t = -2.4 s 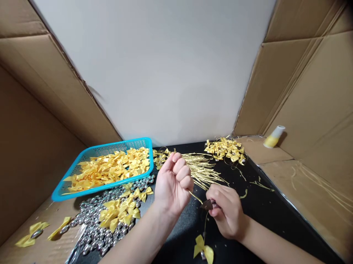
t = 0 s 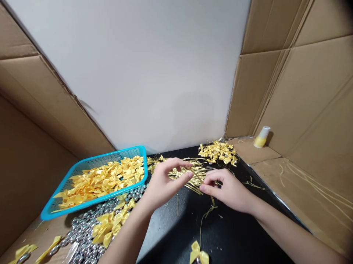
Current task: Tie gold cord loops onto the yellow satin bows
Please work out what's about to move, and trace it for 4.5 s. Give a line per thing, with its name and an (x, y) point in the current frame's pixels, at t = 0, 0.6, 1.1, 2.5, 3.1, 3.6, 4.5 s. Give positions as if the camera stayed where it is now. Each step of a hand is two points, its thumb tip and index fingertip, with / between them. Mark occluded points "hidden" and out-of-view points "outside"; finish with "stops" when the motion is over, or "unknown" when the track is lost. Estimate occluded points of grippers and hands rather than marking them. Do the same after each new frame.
single gold cord piece: hidden hidden hidden (200, 181) (201, 173) (203, 177) (202, 174)
left hand: (190, 173)/(193, 168) (191, 177)/(194, 177) (168, 155)/(170, 163) (193, 175)/(193, 180) (197, 171)/(192, 174) (198, 173)/(192, 177) (197, 172)/(192, 177)
right hand: (199, 187)/(206, 196) (200, 191)/(207, 200) (197, 196)/(206, 203) (209, 180)/(208, 191) (207, 172)/(210, 168) (209, 174)/(211, 171) (212, 179)/(216, 186)

